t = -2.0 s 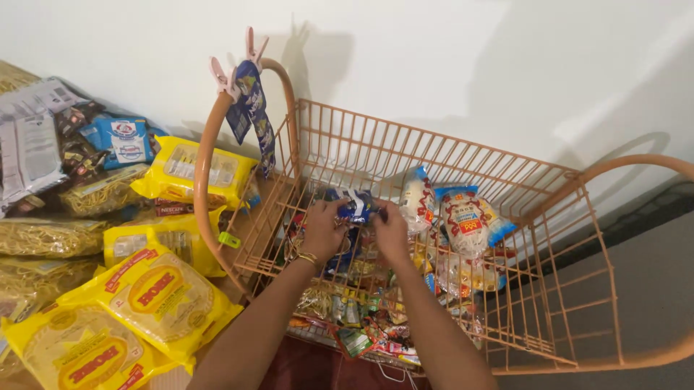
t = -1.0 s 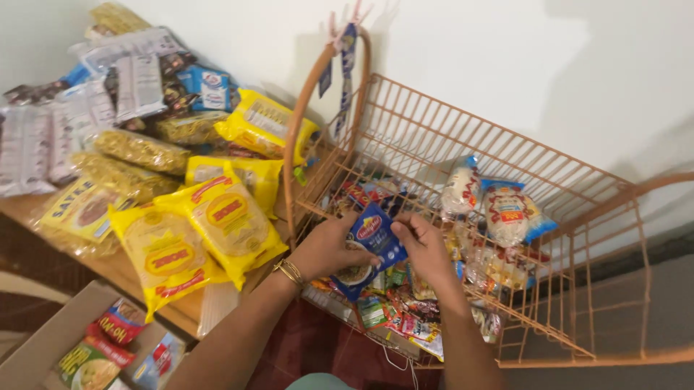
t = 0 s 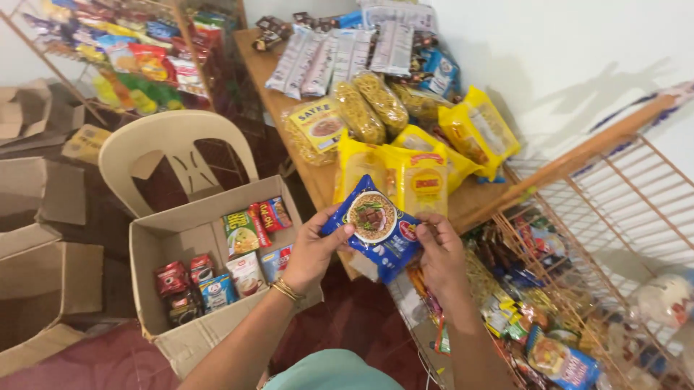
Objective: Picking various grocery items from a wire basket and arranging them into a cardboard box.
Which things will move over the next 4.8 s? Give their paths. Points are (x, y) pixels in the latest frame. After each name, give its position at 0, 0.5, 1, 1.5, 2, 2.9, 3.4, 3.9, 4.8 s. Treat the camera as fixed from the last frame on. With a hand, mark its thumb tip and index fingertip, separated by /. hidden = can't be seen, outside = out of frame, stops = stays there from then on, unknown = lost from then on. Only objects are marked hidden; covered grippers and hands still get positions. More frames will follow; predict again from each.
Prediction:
dark blue beef noodle packet: (374, 229) (307, 219) (246, 226) (232, 237) (266, 226) (268, 218) (263, 208) (279, 208) (279, 208)
left hand: (349, 227)/(350, 210) (291, 223)/(287, 209) (219, 222)/(219, 212) (198, 229)/(206, 225) (257, 235)/(249, 227) (269, 228)/(267, 214) (270, 222)/(271, 207) (199, 197)/(223, 189) (187, 182)/(236, 160)
right hand: (421, 226)/(419, 216) (329, 209)/(332, 198) (270, 216)/(266, 206) (259, 236)/(260, 231) (283, 233)/(283, 232) (283, 231)/(276, 230) (283, 238)/(277, 237) (270, 184)/(253, 183) (318, 169)/(290, 164)

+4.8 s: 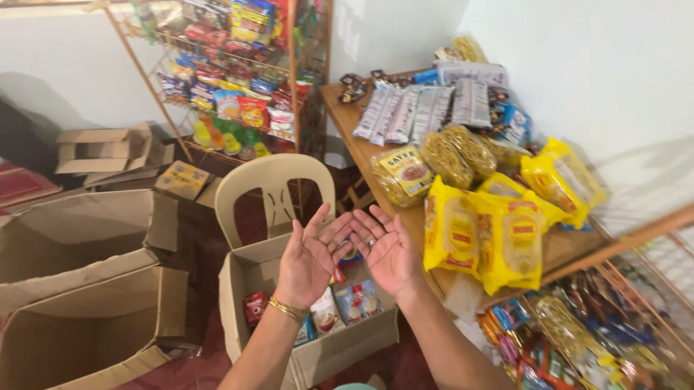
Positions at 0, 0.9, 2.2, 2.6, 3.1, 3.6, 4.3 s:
left hand: (293, 220)/(330, 203) (540, 276)/(590, 292) outside outside outside outside outside/(629, 389)
right hand: (399, 216)/(373, 209) (672, 382)/(634, 339) outside outside outside outside outside

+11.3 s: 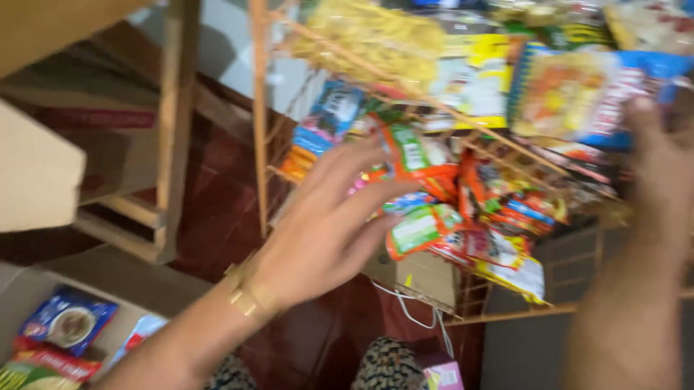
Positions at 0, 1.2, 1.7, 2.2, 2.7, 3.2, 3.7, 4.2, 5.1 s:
light blue Nissin Ramen packet: hidden outside (449, 196) (82, 370) outside (45, 386) (45, 349) (23, 342) (31, 326)
left hand: (394, 213)/(401, 179) (657, 119)/(643, 46) (383, 180)/(375, 159) (116, 328)/(121, 307) (93, 379)/(79, 374) (55, 384)/outside (64, 350)/(65, 349) (55, 333)/(22, 338) (62, 302)/(42, 299)

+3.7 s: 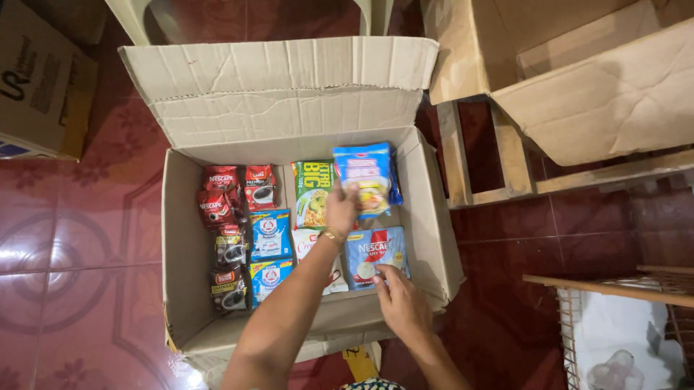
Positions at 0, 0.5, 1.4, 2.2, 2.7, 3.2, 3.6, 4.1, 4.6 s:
light blue Nissin Ramen packet: (363, 180) (376, 170) (393, 169) (399, 189) stops
left hand: (355, 185)/(350, 180) (371, 174)/(360, 155) (398, 164)/(394, 147) (446, 205)/(447, 193) outside outside unknown
right hand: (376, 277)/(380, 269) (372, 276)/(375, 268) (378, 277)/(382, 271) (499, 271)/(488, 254) outside outside unknown

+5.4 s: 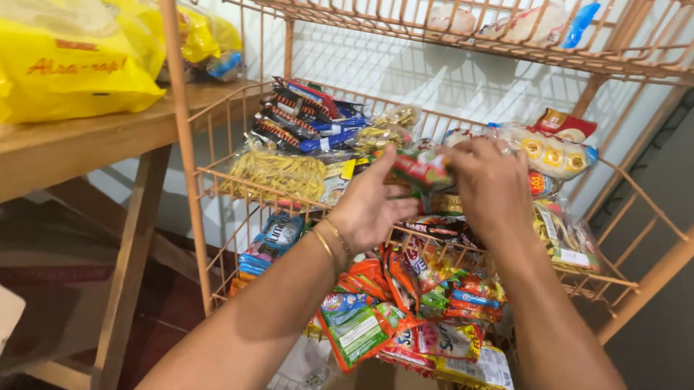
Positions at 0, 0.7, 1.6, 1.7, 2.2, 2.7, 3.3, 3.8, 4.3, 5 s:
green Xtra Big pancit canton packet: (421, 173) (333, 251) (148, 364) (144, 379) outside outside outside outside outside outside
left hand: (391, 152)/(406, 163) (294, 248)/(301, 220) (85, 376)/(113, 349) (74, 386)/(99, 359) outside outside outside outside outside outside
right hand: (455, 169)/(441, 159) (374, 232)/(369, 219) (215, 347)/(219, 318) (181, 387)/(188, 345) (166, 367)/(162, 352) (161, 383)/(154, 378) (150, 384)/outside outside outside outside

